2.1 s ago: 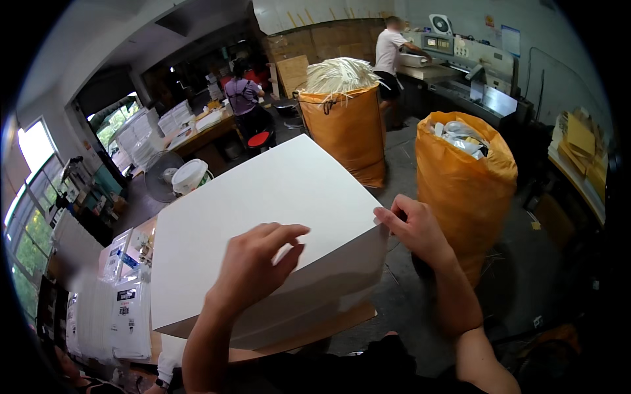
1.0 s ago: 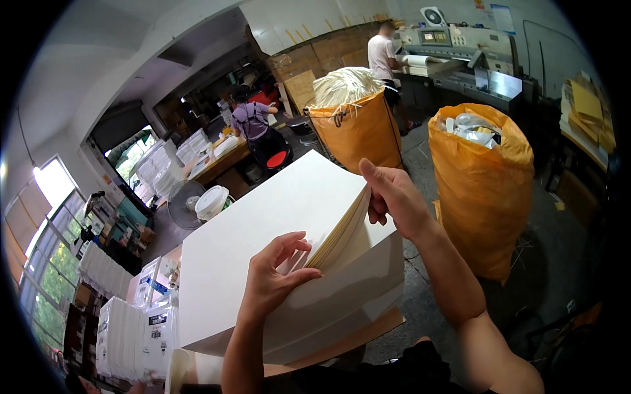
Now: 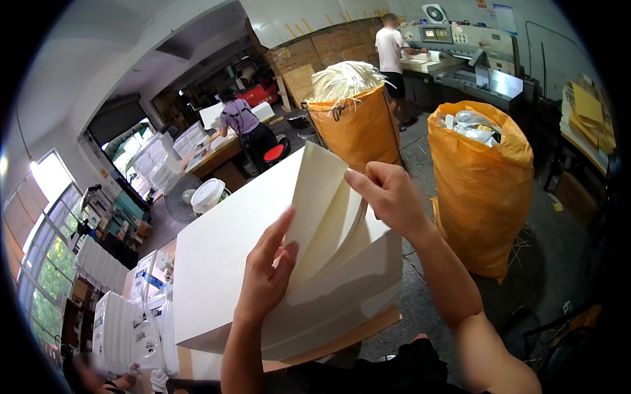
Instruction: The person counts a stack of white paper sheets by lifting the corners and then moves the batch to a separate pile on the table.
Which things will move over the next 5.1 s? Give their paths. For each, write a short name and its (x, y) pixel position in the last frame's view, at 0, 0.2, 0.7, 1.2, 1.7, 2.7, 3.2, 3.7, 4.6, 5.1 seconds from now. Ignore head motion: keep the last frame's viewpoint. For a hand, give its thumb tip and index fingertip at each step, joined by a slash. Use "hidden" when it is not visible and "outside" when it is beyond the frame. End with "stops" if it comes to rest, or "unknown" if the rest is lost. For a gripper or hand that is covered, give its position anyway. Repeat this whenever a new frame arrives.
first batch of white paper sheets: (258, 227) (260, 227) (261, 227) (264, 228) (276, 224) (269, 226) (270, 225) (272, 226) (273, 225) (279, 227)
left hand: (306, 250)/(297, 224) (314, 259)/(316, 232) (314, 259)/(313, 226) (316, 265)/(312, 226) (323, 256)/(318, 215) (322, 265)/(327, 224) (311, 243)/(329, 221) (309, 236)/(326, 211) (326, 257)/(335, 226) (321, 265)/(345, 230)
right hand: (354, 172)/(365, 192) (359, 163)/(368, 184) (357, 167)/(366, 187) (363, 222)/(375, 214) (351, 262)/(352, 240) (367, 170)/(379, 190) (365, 173)/(375, 194) (365, 180)/(377, 200) (373, 171)/(378, 190) (352, 266)/(348, 241)

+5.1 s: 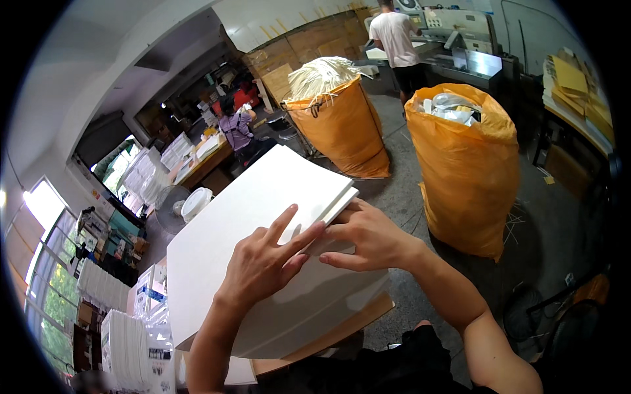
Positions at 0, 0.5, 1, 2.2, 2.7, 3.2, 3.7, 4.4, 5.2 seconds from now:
left hand: (297, 259)/(314, 223) (299, 246)/(288, 201) (286, 231)/(297, 216) (301, 252)/(302, 218) (289, 242)/(297, 216) (285, 240)/(298, 215) (301, 252)/(304, 219) (302, 243)/(287, 193) (303, 251)/(304, 217)
right hand: (324, 258)/(319, 234) (361, 205)/(378, 209) (326, 176)/(336, 191) (332, 170)/(345, 188) (331, 168)/(342, 186) (333, 172)/(342, 188) (345, 189)/(355, 199) (351, 220)/(356, 213) (335, 172)/(345, 189)

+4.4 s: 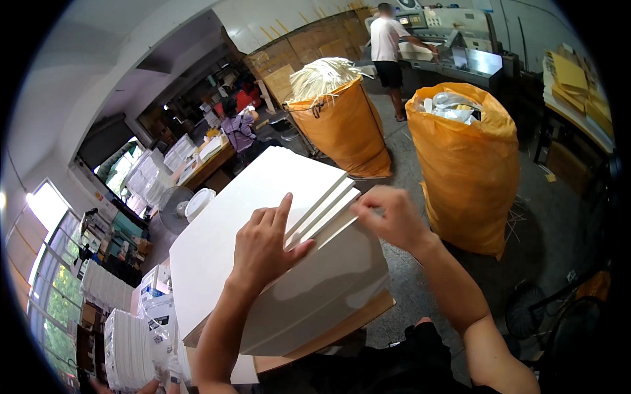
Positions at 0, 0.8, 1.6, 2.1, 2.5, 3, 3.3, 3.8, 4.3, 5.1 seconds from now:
first batch of white paper sheets: (252, 223) (247, 221) (248, 221) (248, 221) (249, 222) (249, 223) (248, 223) (255, 222) (238, 230) (203, 296)
left hand: (303, 240)/(289, 191) (304, 247)/(305, 214) (295, 238)/(304, 213) (289, 230)/(304, 207) (306, 250)/(307, 213) (291, 239)/(304, 211) (305, 250)/(308, 215) (309, 258)/(317, 218) (195, 321)/(182, 308) (212, 335)/(228, 321)
right hand: (350, 216)/(356, 210) (335, 170)/(345, 186) (333, 172)/(342, 189) (332, 175)/(344, 194) (336, 171)/(343, 188) (338, 170)/(345, 188) (340, 173)/(346, 189) (316, 274)/(311, 250) (310, 283)/(313, 244) (330, 273)/(331, 242)

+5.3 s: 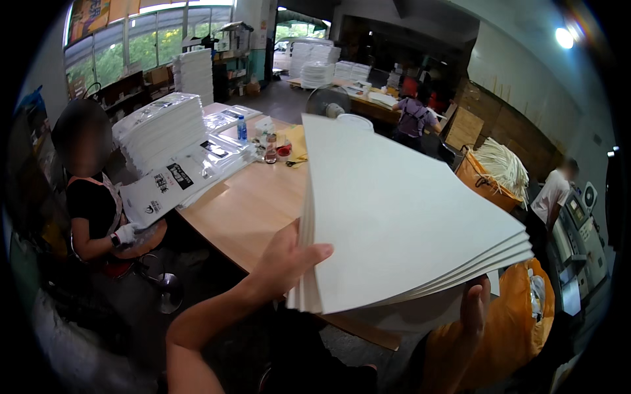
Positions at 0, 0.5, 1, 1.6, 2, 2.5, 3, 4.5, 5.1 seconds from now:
first batch of white paper sheets: (394, 217) (212, 189) (244, 238) (263, 223) stops
second batch of white paper sheets: hidden (406, 222) (406, 222) (406, 222) (406, 222) (407, 215) (405, 214) (401, 209) (398, 208)
left hand: (326, 252)/(326, 230) (164, 296)/(155, 277) (221, 295)/(217, 283) (217, 260)/(213, 254) (450, 244)/(469, 234) (456, 261)/(459, 255) (451, 279)/(459, 256) (461, 264)/(479, 257) (451, 276)/(479, 256)
right hand: (475, 294)/(465, 261) (239, 234)/(243, 218) (268, 272)/(270, 272) (413, 346)/(410, 348) (501, 293)/(490, 301) (501, 256)/(498, 272) (512, 257)/(508, 272) (514, 254)/(507, 270) (491, 280)/(494, 282)

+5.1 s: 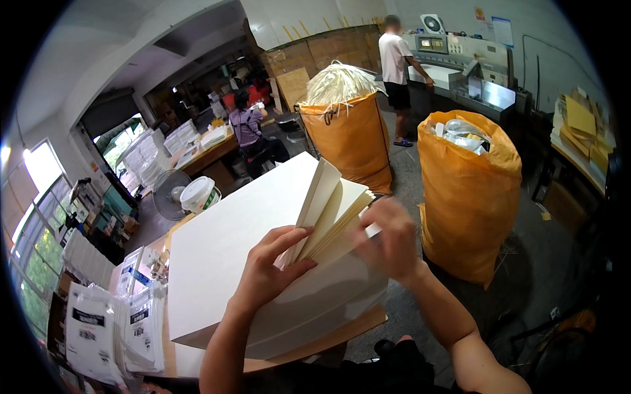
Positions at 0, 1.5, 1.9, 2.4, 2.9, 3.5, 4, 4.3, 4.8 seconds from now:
left hand: (311, 266)/(311, 228) (319, 267)/(321, 230) (306, 248)/(321, 224) (313, 263)/(323, 228) (313, 256)/(324, 229) (317, 259)/(327, 228) (321, 266)/(344, 235) (321, 255)/(314, 207) (310, 237)/(332, 211)
right hand: (349, 232)/(364, 222) (359, 186)/(370, 201) (360, 181)/(368, 204) (361, 184)/(373, 202) (359, 182)/(370, 200) (361, 182)/(370, 199) (345, 267)/(339, 244) (344, 259)/(343, 242) (354, 198)/(368, 211)

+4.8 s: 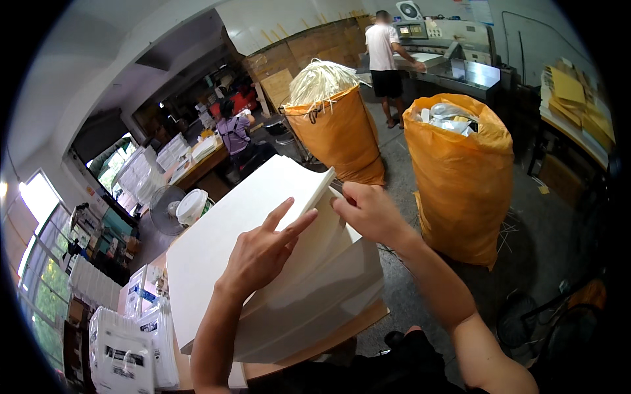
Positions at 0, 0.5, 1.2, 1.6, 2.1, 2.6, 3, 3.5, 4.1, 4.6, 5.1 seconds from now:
left hand: (293, 241)/(311, 213) (305, 266)/(309, 232) (293, 247)/(306, 227) (303, 261)/(306, 230) (301, 258)/(307, 232) (293, 247)/(307, 224) (308, 263)/(312, 232) (306, 266)/(322, 229) (307, 249)/(306, 205) (300, 241)/(314, 223) (310, 262)/(314, 227)
right hand: (332, 197)/(349, 208) (339, 187)/(348, 200) (336, 188)/(346, 207) (339, 186)/(352, 203) (338, 185)/(349, 202) (334, 190)/(348, 210) (341, 186)/(352, 204) (335, 265)/(324, 248) (355, 219)/(374, 223) (338, 192)/(348, 208) (341, 192)/(353, 208)

